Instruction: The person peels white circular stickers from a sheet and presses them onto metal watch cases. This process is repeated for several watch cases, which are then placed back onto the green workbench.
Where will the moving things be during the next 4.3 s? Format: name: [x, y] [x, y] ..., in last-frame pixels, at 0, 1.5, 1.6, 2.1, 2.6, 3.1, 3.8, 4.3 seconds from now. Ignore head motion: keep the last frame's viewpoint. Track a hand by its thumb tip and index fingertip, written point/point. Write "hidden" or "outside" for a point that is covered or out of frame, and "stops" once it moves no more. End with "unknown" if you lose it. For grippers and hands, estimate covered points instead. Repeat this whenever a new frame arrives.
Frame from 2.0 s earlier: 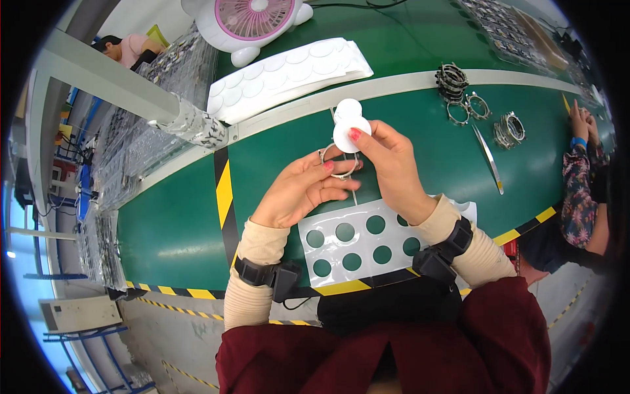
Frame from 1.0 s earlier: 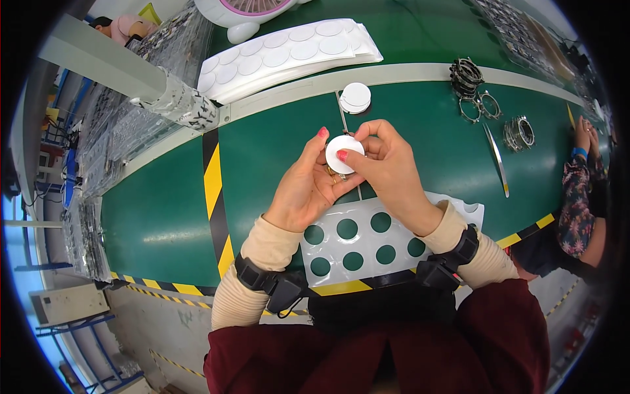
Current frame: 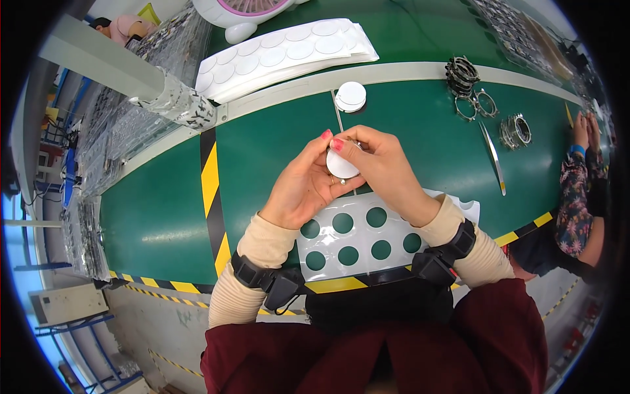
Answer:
white round sticker: [344, 160] [348, 95] [348, 95] [348, 95] [348, 95] [348, 95] [348, 95] hidden
silver watch case: [344, 162] [424, 124] [454, 115] [528, 130] [527, 133] [527, 133] [527, 133] hidden
empty backing sheet with holes: [368, 234] [368, 234] [368, 234] [406, 217] [275, 186] [340, 247] [310, 13] [350, 108]
silver watch case: [465, 107] [465, 107] [465, 107] [465, 107] [434, 129] [356, 132] [357, 133] [355, 194]
silver watch case: [484, 103] [484, 103] [484, 103] [484, 103] [461, 127] [380, 108] [383, 112] [374, 152]
left hand: [322, 133]/[347, 139] [325, 140]/[352, 147] [325, 141]/[352, 147] [374, 235]/[385, 210] [243, 238]/[244, 211] [293, 269]/[302, 246] [242, 79]/[237, 72] [305, 94]/[302, 74]
right hand: [335, 152]/[333, 144] [411, 145]/[416, 103] [444, 131]/[455, 92] [491, 133]/[501, 108] [426, 167]/[436, 144] [361, 160]/[360, 139] [373, 172]/[370, 140] [351, 191]/[353, 148]

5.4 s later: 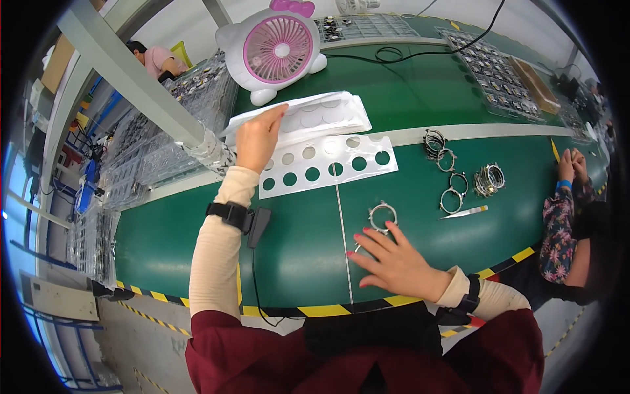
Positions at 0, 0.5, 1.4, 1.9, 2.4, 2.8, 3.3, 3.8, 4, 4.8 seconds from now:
sheet of white round stickers: [287, 110] [309, 260] [310, 271] [310, 275] [315, 275] [326, 273] stops
silver watch case: [366, 250] [409, 217] [409, 217] [409, 217] [408, 220] [338, 210] [335, 201] [342, 213] stops
silver watch case: [383, 218] [425, 189] stops
white round sticker: hidden [364, 243] [366, 253] [367, 264] [367, 263] [368, 263] [360, 188] [342, 209] stops
left hand: [281, 123]/[287, 111] [311, 288]/[315, 265] [316, 292]/[319, 257] [313, 294]/[319, 259] [396, 226]/[397, 217] [336, 208]/[339, 190] [322, 194]/[342, 190] [323, 194]/[341, 195] stops
right hand: [363, 287]/[355, 254] [379, 265]/[381, 228] [370, 263]/[359, 228] [370, 274]/[354, 260] [366, 303]/[364, 297] [370, 269]/[371, 262] [358, 188]/[352, 187] [343, 209]/[348, 195] [343, 210]/[349, 196] [341, 213]/[348, 200]

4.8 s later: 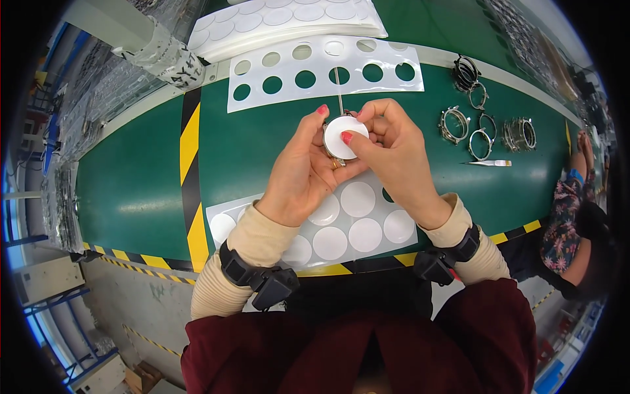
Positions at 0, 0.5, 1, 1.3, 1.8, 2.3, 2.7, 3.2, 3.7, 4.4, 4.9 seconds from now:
metal tweezers: [489, 163] [489, 163] [489, 163] [489, 163] [489, 163] [489, 163] [489, 163] [489, 163] [491, 165] [486, 137] [440, 167]
silver watch case: [345, 140] [347, 143] [349, 146] [348, 142] [344, 136] [338, 128] [389, 138] [548, 127] [539, 139] stops
white round sticker: [345, 137] [345, 138] [348, 143] [346, 140] [342, 134] [348, 67] [346, 76] stops
right hand: [346, 138]/[358, 121] [345, 139]/[356, 125] [336, 136]/[332, 124] [341, 137]/[334, 122] [348, 137]/[343, 106] [351, 75]/[357, 61] [382, 148]/[386, 106] [530, 130]/[546, 105] [475, 160]/[482, 153] [489, 129]/[495, 128] [449, 120]/[441, 122]

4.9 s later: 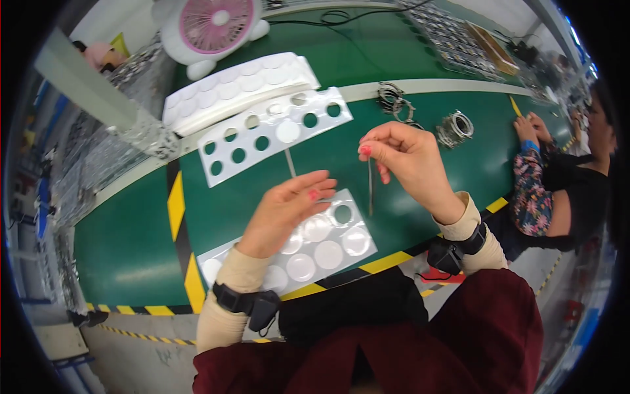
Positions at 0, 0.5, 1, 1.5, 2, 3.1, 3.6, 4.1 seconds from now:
metal tweezers: [370, 182] [329, 160] [304, 152] [338, 52] [343, 77] stops
left hand: [314, 188]/[324, 173] [315, 186]/[330, 185] [304, 178]/[318, 178] [307, 177]/[322, 175] [306, 181]/[321, 177] [321, 198]/[333, 192] [317, 219]/[330, 218] [313, 247]/[325, 226]
right hand: [369, 144]/[365, 147] [335, 106]/[326, 116] [323, 128]/[317, 138] [332, 69]/[338, 71] [295, 95]/[295, 90] unknown

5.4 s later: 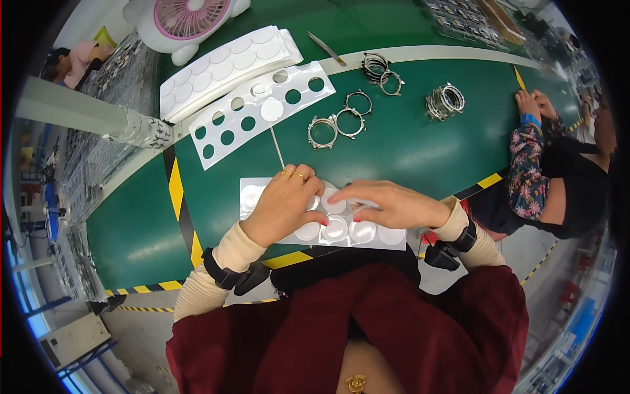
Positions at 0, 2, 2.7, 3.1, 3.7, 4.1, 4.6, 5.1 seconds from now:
silver watch case: [348, 122] [289, 147] [292, 148] [294, 153] [285, 146] [275, 144] [297, 150] [389, 118]
white round sticker: [334, 201] [289, 144] [291, 147] [293, 152] [284, 145] [275, 103] [290, 93] [290, 93]
left hand: [324, 217]/[318, 191] [267, 131]/[285, 131] [269, 133]/[289, 132] [272, 134]/[293, 132] [261, 131]/[286, 125] [253, 133]/[268, 145] [280, 144]/[297, 146] [312, 176]/[312, 179]
right hand: [355, 223]/[339, 207] [290, 146]/[296, 128] [288, 146]/[291, 131] [287, 150]/[284, 138] [291, 144]/[287, 125] [292, 110]/[293, 100] [301, 147]/[288, 117] [371, 140]/[374, 110]

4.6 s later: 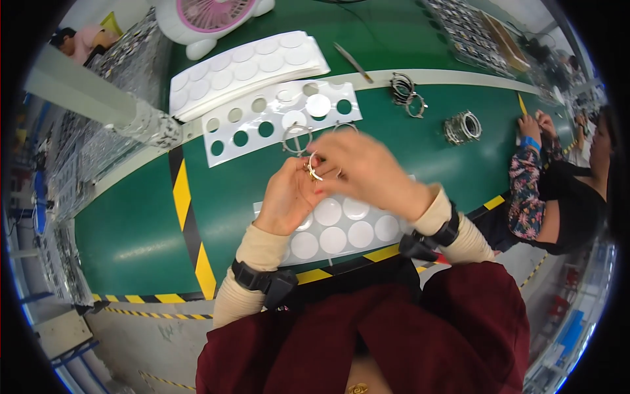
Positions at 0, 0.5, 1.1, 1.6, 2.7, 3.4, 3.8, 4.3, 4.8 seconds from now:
silver watch case: [322, 165] [322, 165] [322, 165] [313, 160] [311, 158] [313, 162] [314, 162] [316, 169] [300, 155]
silver watch case: [324, 165] [412, 140] stops
white round sticker: hidden [357, 205] [362, 212] [363, 111] [313, 155] [313, 158] [314, 160] [316, 166] hidden
left hand: [305, 157]/[324, 161] [339, 194]/[336, 196] [336, 226]/[330, 217] [313, 153]/[316, 146] [289, 141]/[306, 139] [292, 141]/[308, 141] [294, 144]/[311, 144] [293, 145]/[314, 149] [272, 139]/[293, 144]
right hand: [329, 163]/[322, 131] [394, 161]/[402, 132] [366, 234]/[353, 221] [359, 120]/[347, 111] [312, 153]/[322, 139] [313, 161]/[322, 149] [304, 155]/[303, 144] [304, 169]/[299, 155] [316, 152]/[314, 140]

